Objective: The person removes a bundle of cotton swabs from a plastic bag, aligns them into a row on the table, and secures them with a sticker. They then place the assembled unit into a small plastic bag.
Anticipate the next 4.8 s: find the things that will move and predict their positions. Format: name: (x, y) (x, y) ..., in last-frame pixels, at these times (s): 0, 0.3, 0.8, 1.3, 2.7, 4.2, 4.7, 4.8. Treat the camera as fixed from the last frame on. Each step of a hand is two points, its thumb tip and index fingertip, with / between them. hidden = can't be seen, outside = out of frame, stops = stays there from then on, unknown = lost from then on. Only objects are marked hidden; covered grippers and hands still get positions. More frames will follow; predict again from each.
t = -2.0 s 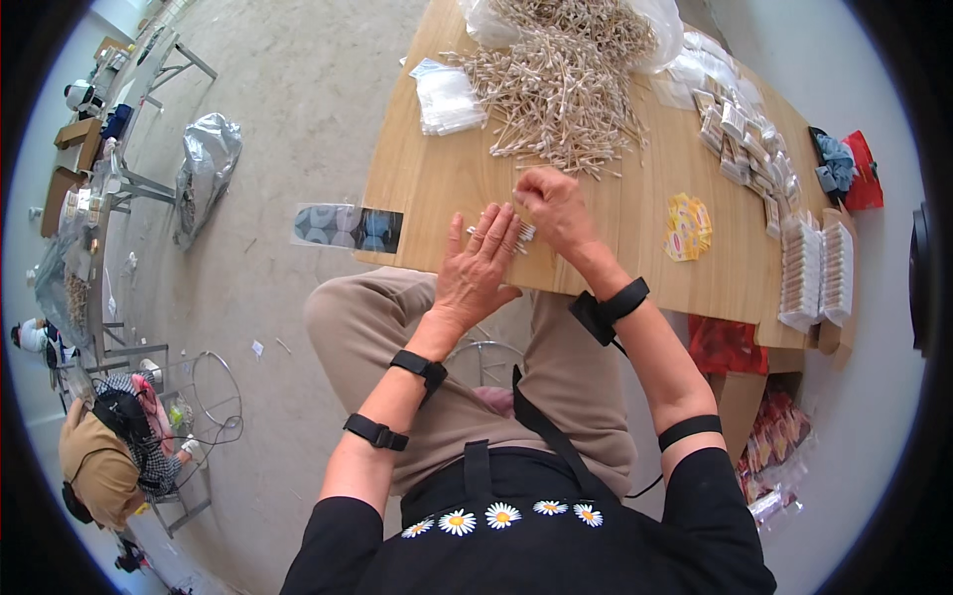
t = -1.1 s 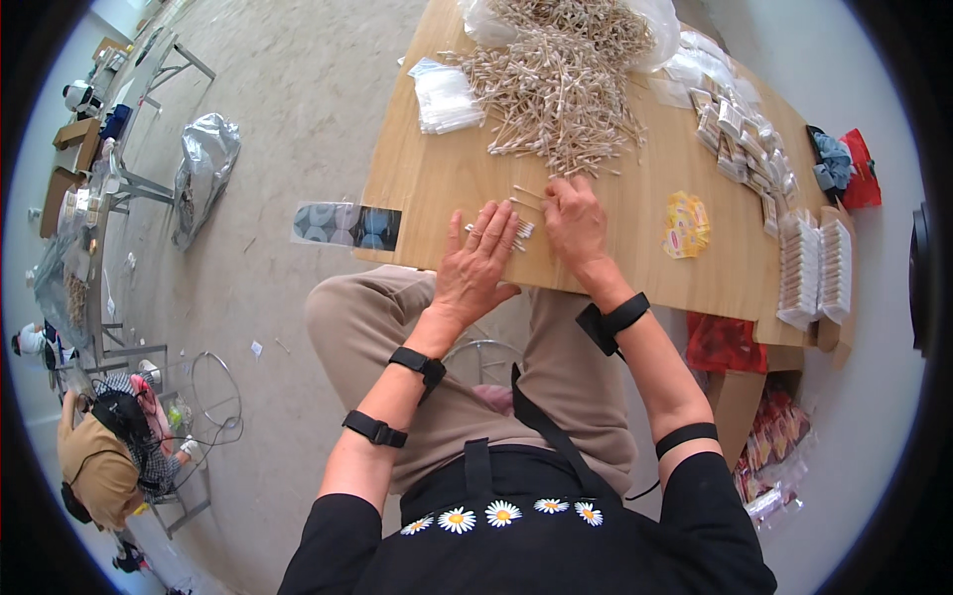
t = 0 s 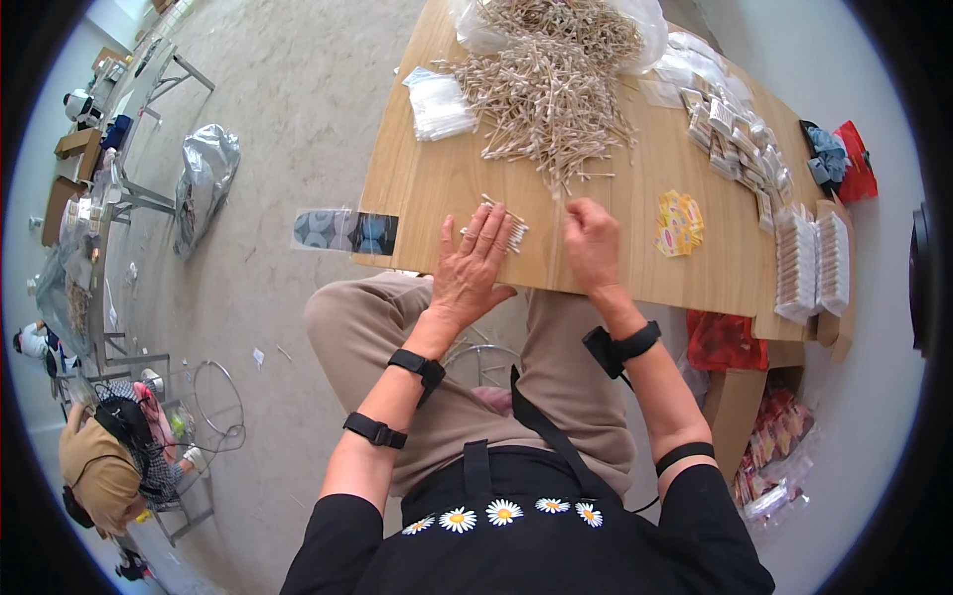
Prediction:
row of wooden cotton swabs: hidden (498, 230) (502, 233) (525, 240) (497, 242) (506, 238) (513, 240) (515, 240)
yellow and pink label: hidden hidden hidden hidden hidden (592, 268) (571, 274) (571, 274)
right hand: (575, 214)/(574, 206) (528, 214)/(527, 212) (558, 190)/(558, 180) (546, 286)/(547, 218) (507, 274)/(513, 218) (590, 244)/(591, 240) (593, 225)/(587, 219) (597, 225)/(594, 220)

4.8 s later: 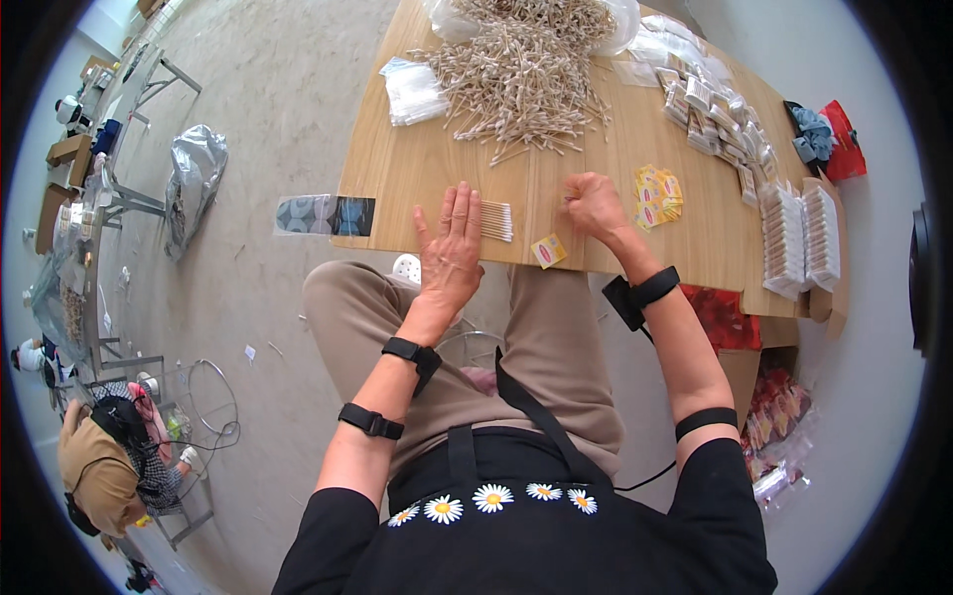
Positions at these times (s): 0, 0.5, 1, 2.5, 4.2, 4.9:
yellow and pink label: (548, 250) (548, 250) (548, 250) (556, 250) (493, 225) (492, 220)
white-backed label: (566, 201) (671, 189) stops
right hand: (573, 203)/(569, 198) (673, 195)/(680, 188) (589, 245)/(593, 212) (567, 249)/(562, 239) (496, 209)/(506, 215) (630, 198)/(665, 180)

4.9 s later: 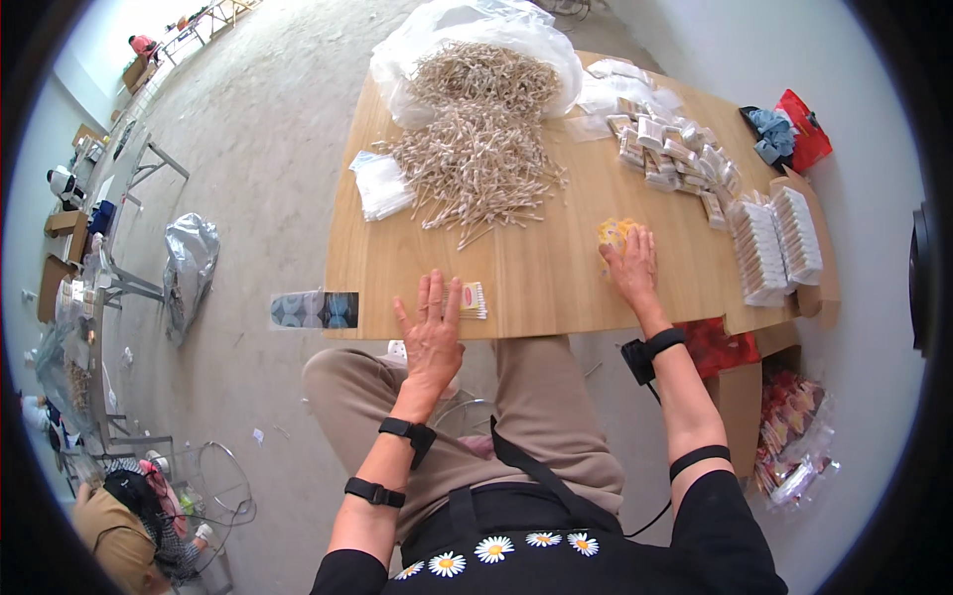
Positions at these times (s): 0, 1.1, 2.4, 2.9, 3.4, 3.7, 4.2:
left hand: (454, 342)/(455, 281) (450, 337)/(444, 278) (448, 319)/(444, 275) (442, 322)/(447, 275) (440, 323)/(447, 275) (447, 322)/(453, 275) (359, 334)/(329, 310)
right hand: (599, 249)/(631, 224) (471, 347)/(464, 275) (462, 317)/(471, 273) (471, 337)/(490, 276) (474, 341)/(484, 280) (464, 335)/(463, 278) (468, 341)/(467, 279)

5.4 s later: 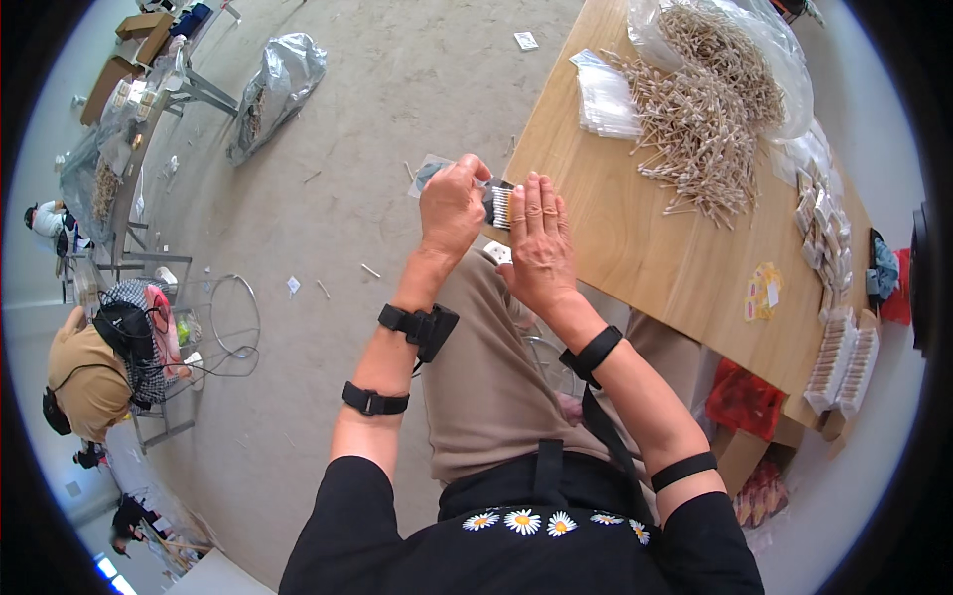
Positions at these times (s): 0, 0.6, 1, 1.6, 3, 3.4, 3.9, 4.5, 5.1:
row of wooden cotton swabs: (506, 208) (484, 190) (488, 192) (477, 185) (484, 193) stops
small clear plastic bag: (445, 180) (446, 179) (452, 182) (451, 178) (468, 187) stops
left hand: (478, 187)/(482, 179) (474, 186)/(474, 184) (454, 202)/(453, 207) (468, 171)/(471, 174) (409, 197)/(406, 201) (578, 245)/(574, 205) (623, 187)/(628, 149) (595, 268)/(612, 230) (595, 272)/(617, 236)
right hand: (504, 262)/(522, 189) (479, 223)/(502, 170) (483, 226)/(508, 171) (477, 217)/(498, 171) (597, 200)/(635, 164) (656, 270)/(687, 235) (619, 236)/(645, 195) (646, 241)/(663, 212) (641, 237)/(640, 233)

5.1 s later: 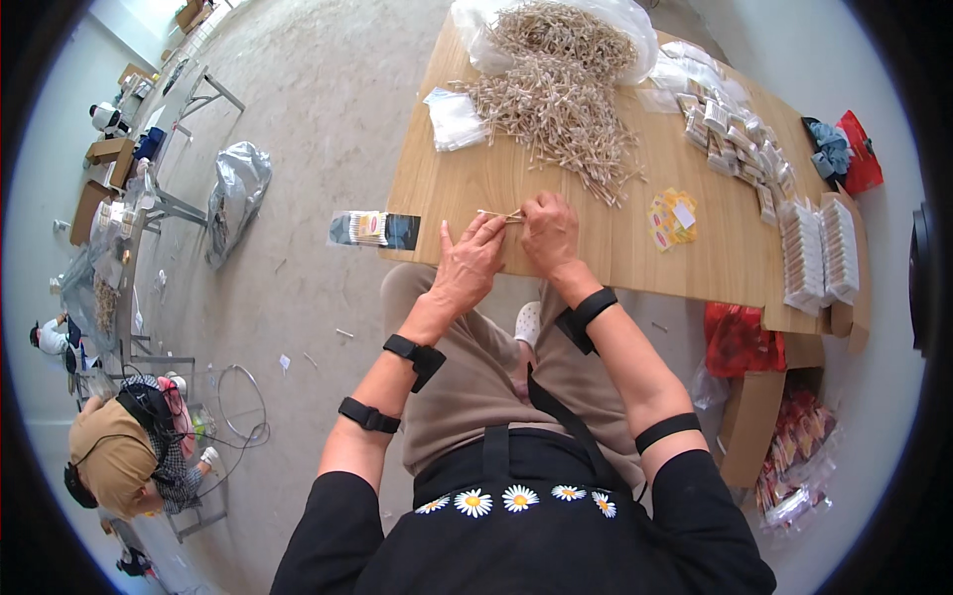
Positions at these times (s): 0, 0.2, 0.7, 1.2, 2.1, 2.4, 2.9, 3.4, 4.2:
small bunch of cotton swabs: (502, 217) (504, 218) (501, 218) (507, 224) (502, 238) (505, 237) (517, 243) (514, 239) (508, 232)
left hand: (496, 264)/(503, 227) (491, 264)/(500, 230) (500, 272)/(502, 233) (495, 274)/(501, 234) (495, 295)/(484, 242) (507, 292)/(490, 238) (523, 299)/(520, 232) unknown
right hand: (528, 221)/(525, 217) (553, 218)/(550, 212) (538, 219)/(538, 215) (536, 214)/(536, 209) (531, 238)/(532, 236) (530, 238)/(529, 233) (534, 243)/(537, 240) (572, 204)/(575, 200) (510, 203)/(513, 200)

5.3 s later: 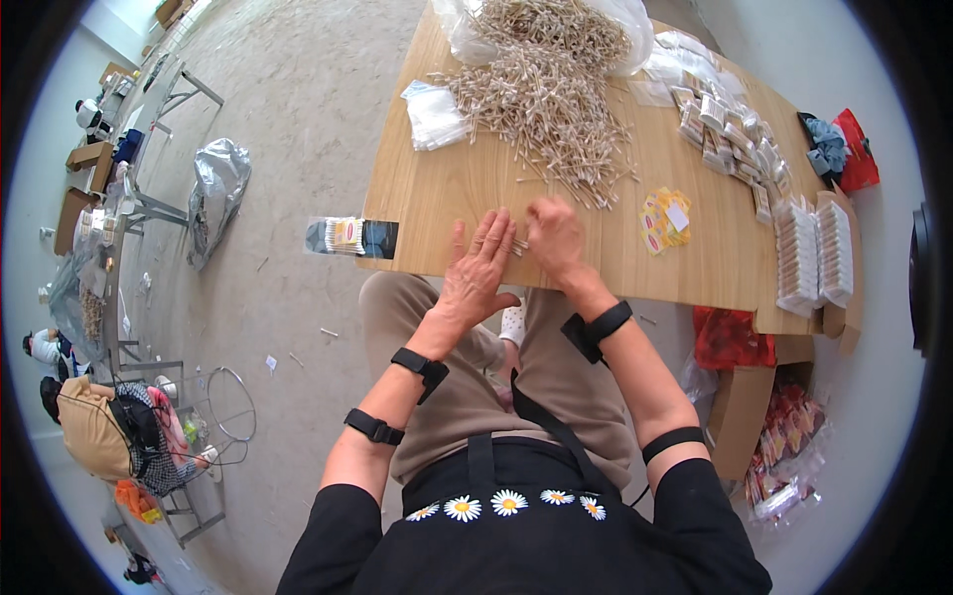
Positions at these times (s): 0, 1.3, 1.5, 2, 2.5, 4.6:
right hand: (531, 216)/(530, 215) (532, 209)/(532, 208) (536, 209)/(532, 208) (571, 197)/(571, 194) (564, 201)/(564, 201) (525, 221)/(525, 218)

